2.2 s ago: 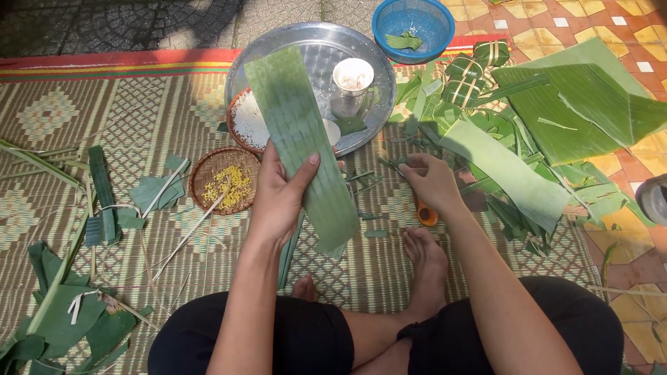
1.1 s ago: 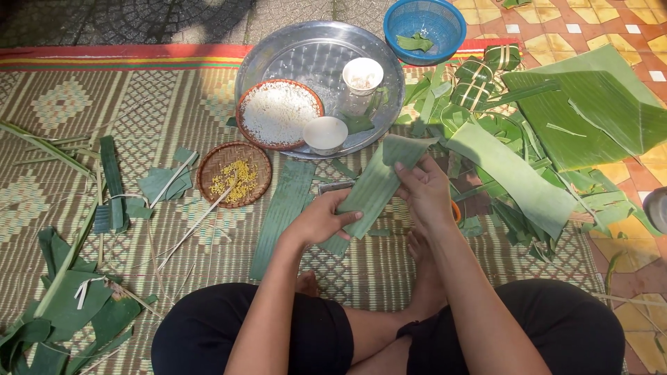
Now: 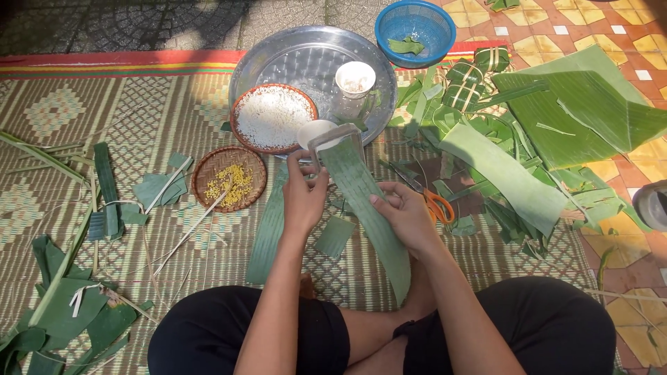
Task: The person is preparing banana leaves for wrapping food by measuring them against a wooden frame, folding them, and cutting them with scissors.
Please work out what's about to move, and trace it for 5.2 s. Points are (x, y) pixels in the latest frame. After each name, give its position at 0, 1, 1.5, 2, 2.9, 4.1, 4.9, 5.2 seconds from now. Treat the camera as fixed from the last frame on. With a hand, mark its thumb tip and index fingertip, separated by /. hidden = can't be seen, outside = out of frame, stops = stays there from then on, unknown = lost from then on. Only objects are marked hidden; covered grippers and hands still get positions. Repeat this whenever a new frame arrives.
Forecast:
narrow banana leaf strip: (370, 208) (363, 191) (367, 194) (378, 203) (367, 197) (362, 193) (275, 225) (284, 245)
square frame mold: (337, 154) (349, 158) (362, 167) (367, 152) (356, 145) (350, 149) (243, 130) (287, 151)
left hand: (323, 171)/(308, 154) (336, 181)/(322, 161) (343, 185)/(328, 164) (351, 185)/(336, 160) (340, 168)/(325, 148) (340, 169)/(324, 159) (201, 129)/(202, 116) (263, 152)/(258, 123)
right hand: (374, 200)/(377, 188) (368, 205)/(376, 192) (370, 205)/(397, 173) (370, 234)/(376, 169) (368, 204)/(367, 197) (368, 196)/(369, 200) (270, 240)/(282, 234) (318, 235)/(329, 219)

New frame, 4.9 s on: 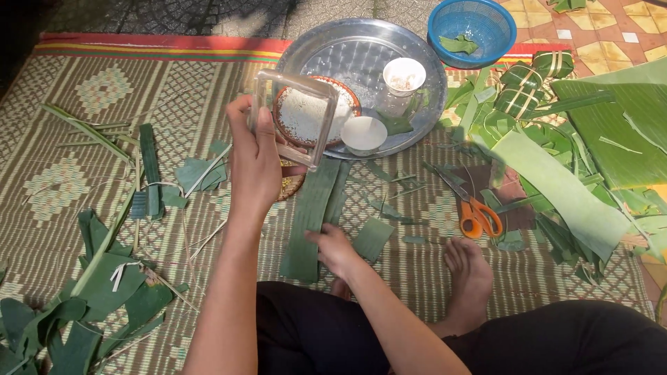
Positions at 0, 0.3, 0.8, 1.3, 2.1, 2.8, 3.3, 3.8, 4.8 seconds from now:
narrow banana leaf strip: (311, 217) (335, 182) stops
square frame mold: (295, 120) (336, 143) (405, 140) (387, 123) (396, 112) (418, 113) (419, 117) (420, 125) (429, 132)
wide banana leaf piece: (560, 191) (560, 191) (560, 191) (526, 162) (508, 123) (423, 183) (420, 187) (417, 181) (419, 187)
left hand: (257, 115)/(256, 102) (313, 143)/(310, 113) (387, 169)/(379, 150) (372, 153)/(364, 140) (372, 148)/(363, 127) (386, 160)/(377, 132) (382, 160)/(376, 133) (383, 163)/(377, 137) (388, 167)/(385, 139)
right hand: (300, 231)/(311, 227) (351, 231)/(361, 216) (425, 160)/(421, 147) (511, 170)/(539, 137) (521, 143)/(523, 96) (433, 177)/(453, 145) (446, 167)/(459, 153) (451, 161)/(460, 149) (470, 161)/(466, 150)

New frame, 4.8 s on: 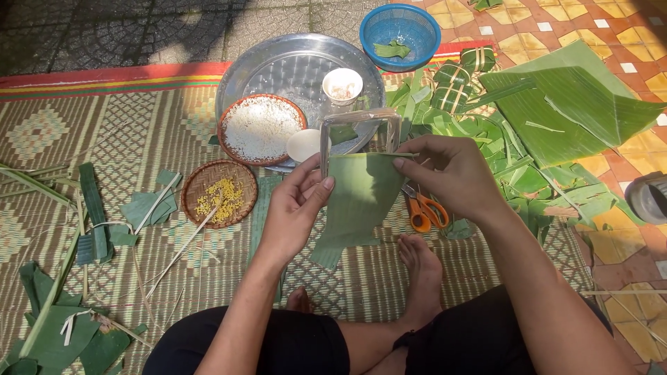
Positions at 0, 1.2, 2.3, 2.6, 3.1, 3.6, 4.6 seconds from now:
square frame mold: (360, 144) (344, 151) (354, 204) (358, 230) stops
wide banana leaf piece: (361, 198) (376, 201) (379, 212) (389, 202) (380, 207) (384, 220) (284, 149)
left hand: (326, 183)/(322, 155) (317, 177)/(319, 166) (391, 168)/(386, 162) (384, 160)/(389, 168) (390, 163)/(395, 170) (375, 169)/(387, 177) (211, 45)/(232, 55)
right hand: (403, 168)/(399, 157) (418, 170)/(406, 163) (410, 169)/(400, 163) (409, 166)/(399, 159) (410, 161)/(405, 152) (403, 170)/(399, 147) (395, 196)/(404, 193)

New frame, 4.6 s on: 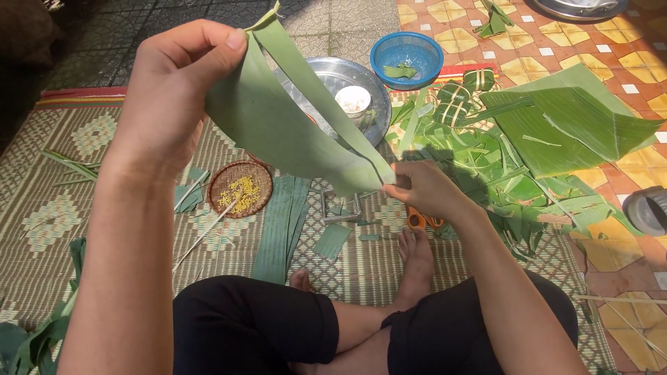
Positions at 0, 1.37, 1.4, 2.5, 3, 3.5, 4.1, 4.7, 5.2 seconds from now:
wide banana leaf piece: (287, 130) (343, 240) (344, 241) (303, 175) (340, 159) (364, 193) (334, 200) (256, 173) (240, 170)
orange-handled scissors: (418, 216) (418, 216) (418, 216) (418, 216) (418, 216) (418, 216) (418, 216) (423, 211) (478, 175)
thin banana leaf offcut: (325, 102) hidden hidden (480, 130) (488, 141) stops
left hand: (235, 43)/(249, 51) (363, 191)/(367, 200) (362, 193)/(366, 203) (276, 141)/(282, 138) (298, 150)/(301, 135) (365, 153)/(364, 141) (374, 222)/(388, 211) (329, 162)/(334, 166) (329, 163)/(329, 157)
right hand: (389, 190)/(397, 187) (392, 183)/(390, 188) (392, 185)/(392, 190) (521, 158)/(562, 141) (406, 187)/(400, 174) (397, 174)/(392, 159) (415, 186)/(424, 194) (437, 231)/(445, 228) (478, 193)/(502, 197)

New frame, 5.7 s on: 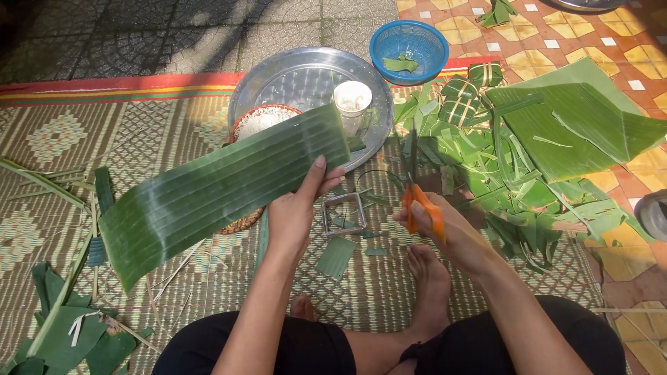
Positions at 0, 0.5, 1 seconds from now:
wide banana leaf piece: (227, 187) (254, 180) (248, 182)
orange-handled scissors: (415, 196) (370, 212) (370, 207)
left hand: (323, 154)/(334, 157) (345, 172)/(347, 170) (346, 176)/(348, 175)
right hand: (416, 200)/(407, 205) (362, 226)/(363, 216) (359, 221)/(363, 214)

